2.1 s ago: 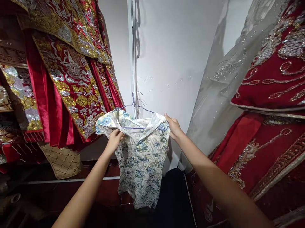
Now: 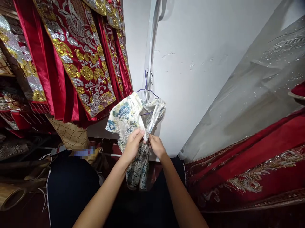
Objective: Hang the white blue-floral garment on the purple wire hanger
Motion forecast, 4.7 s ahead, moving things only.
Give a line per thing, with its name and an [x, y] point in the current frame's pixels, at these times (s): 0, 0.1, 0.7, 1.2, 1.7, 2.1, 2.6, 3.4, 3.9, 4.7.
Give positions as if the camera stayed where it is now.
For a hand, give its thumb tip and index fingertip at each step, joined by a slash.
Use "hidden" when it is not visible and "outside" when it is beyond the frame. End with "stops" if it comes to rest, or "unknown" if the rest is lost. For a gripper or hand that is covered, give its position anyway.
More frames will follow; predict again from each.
white blue-floral garment: [137, 136] [137, 137] [142, 132] [147, 135] [143, 134] [143, 130] [143, 127] [155, 137] [141, 154] [144, 148]
left hand: [145, 130]/[146, 138] [141, 128]/[143, 134] [148, 151]/[145, 143] [143, 139]/[142, 138] [141, 143]/[141, 145] [141, 113]/[144, 109] [114, 88]/[115, 90] [129, 135]/[128, 136] [158, 134]/[161, 137] [140, 142]/[138, 142]
right hand: [147, 134]/[147, 143] [146, 136]/[146, 144] [143, 141]/[146, 148] [141, 140]/[141, 147] [144, 106]/[142, 111] [147, 105]/[145, 110] [144, 123]/[143, 129] [143, 146]/[141, 155] unknown

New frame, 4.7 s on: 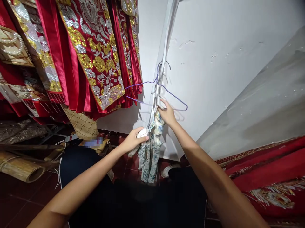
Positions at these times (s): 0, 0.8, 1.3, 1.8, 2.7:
white blue-floral garment: [151, 144] [147, 133] [154, 136] [150, 138] [156, 128]
purple wire hanger: [157, 93] [163, 95] [158, 87] [155, 85] [158, 81]
left hand: [149, 138]/[146, 138] [130, 99]/[136, 94] [124, 94]/[126, 91] [131, 113]/[130, 106] [135, 108]/[132, 95]
right hand: [159, 109]/[159, 104] [177, 113]/[175, 106] [194, 102]/[192, 104] [181, 101]/[177, 103] [198, 86]/[197, 92]

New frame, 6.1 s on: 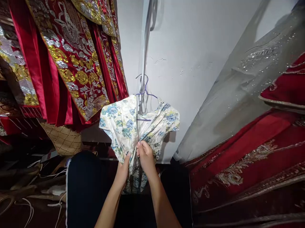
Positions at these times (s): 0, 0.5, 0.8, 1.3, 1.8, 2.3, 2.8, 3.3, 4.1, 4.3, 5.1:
white blue-floral garment: [138, 136] [137, 136] [135, 135] [136, 139] [142, 135] [143, 132] [141, 133] [147, 139] [136, 170] [140, 165] [138, 151]
left hand: [130, 153]/[127, 147] [130, 157]/[126, 150] [131, 157]/[128, 151] [130, 153]/[121, 144] [144, 155]/[144, 158] [142, 150]/[142, 152] [130, 97]/[130, 98] [121, 133]/[120, 135] [141, 138]/[145, 138] [137, 150]/[140, 145] [107, 132]/[113, 132]
right hand: [139, 144]/[139, 152] [142, 143]/[142, 148] [139, 146]/[139, 151] [141, 149]/[142, 158] [148, 125]/[145, 130] [153, 109]/[150, 114] [146, 119]/[144, 125] [143, 149]/[139, 155] [149, 143]/[135, 143] [137, 140]/[134, 138] [154, 121]/[158, 124]

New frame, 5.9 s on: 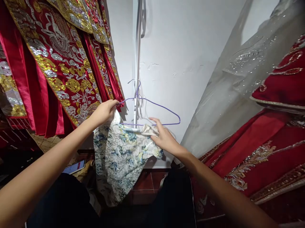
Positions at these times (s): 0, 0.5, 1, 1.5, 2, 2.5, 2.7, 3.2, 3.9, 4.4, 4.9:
white blue-floral garment: [124, 155] [140, 149] [139, 144] [149, 133] [112, 185] [127, 157] [133, 146] [142, 144] [137, 148] [135, 146] [141, 136]
purple wire hanger: [143, 110] [140, 103] [139, 100] [157, 88] [120, 136] [117, 110] [125, 90] [136, 100] stops
left hand: [117, 107]/[123, 104] [116, 104]/[116, 104] [112, 103]/[109, 106] [118, 103]/[122, 101] [117, 158]/[120, 156] [99, 113]/[98, 109] [114, 123]/[117, 115] [138, 149]/[137, 153] [133, 116]/[122, 113] [140, 115]/[132, 114] [138, 130]/[134, 129]
right hand: [149, 138]/[146, 123] [172, 119]/[176, 123] [163, 112]/[154, 116] [190, 105]/[180, 106] [147, 141]/[140, 133] [152, 108]/[149, 109] [161, 94]/[159, 98] [177, 119]/[177, 118] [136, 161]/[141, 166] [144, 115]/[141, 111] [150, 99]/[150, 105]

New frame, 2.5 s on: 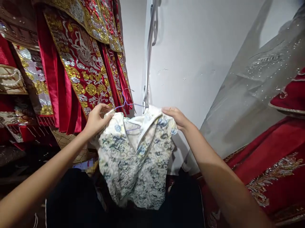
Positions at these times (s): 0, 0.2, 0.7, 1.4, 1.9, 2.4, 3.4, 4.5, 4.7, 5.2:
white blue-floral garment: [137, 158] [143, 148] [150, 147] [145, 150] [145, 147] [151, 138] [151, 146] [142, 162] [133, 174] [144, 179]
purple wire hanger: [130, 113] [138, 95] [148, 104] stops
left hand: [112, 115]/[111, 111] [125, 125]/[128, 117] [145, 152]/[145, 156] [143, 119]/[133, 116] [150, 118]/[142, 117] [147, 132]/[143, 132] [153, 126]/[151, 129] [119, 133]/[118, 137] [121, 147]/[121, 150] [142, 155]/[145, 142]
right hand: [161, 111]/[158, 113] [170, 99]/[168, 102] [187, 123]/[187, 123] [144, 163]/[148, 169] [153, 119]/[150, 114] [161, 104]/[160, 109] [156, 113]/[155, 117] [160, 157]/[158, 153] [146, 163]/[147, 156] [149, 149]/[138, 148]

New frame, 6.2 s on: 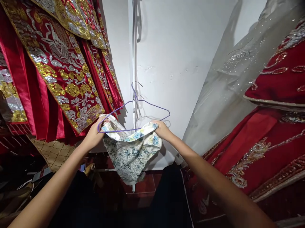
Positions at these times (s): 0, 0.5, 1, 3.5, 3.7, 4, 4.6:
white blue-floral garment: [131, 149] [132, 150] [128, 160] [89, 182] [130, 146] [136, 140] [139, 138]
purple wire hanger: [134, 112] [138, 111] [138, 111] [123, 133] [144, 111] [142, 99] [147, 101]
left hand: [107, 128]/[111, 124] [106, 142]/[109, 140] [113, 111]/[117, 106] [137, 119]/[142, 118] [109, 127]/[122, 127] [121, 143]/[122, 139] [129, 153]/[129, 149]
right hand: [154, 128]/[151, 129] [155, 128]/[156, 128] [152, 132]/[150, 117] [138, 145]/[139, 123] [153, 127]/[159, 110] [149, 121]/[155, 103] [154, 118]/[163, 102]

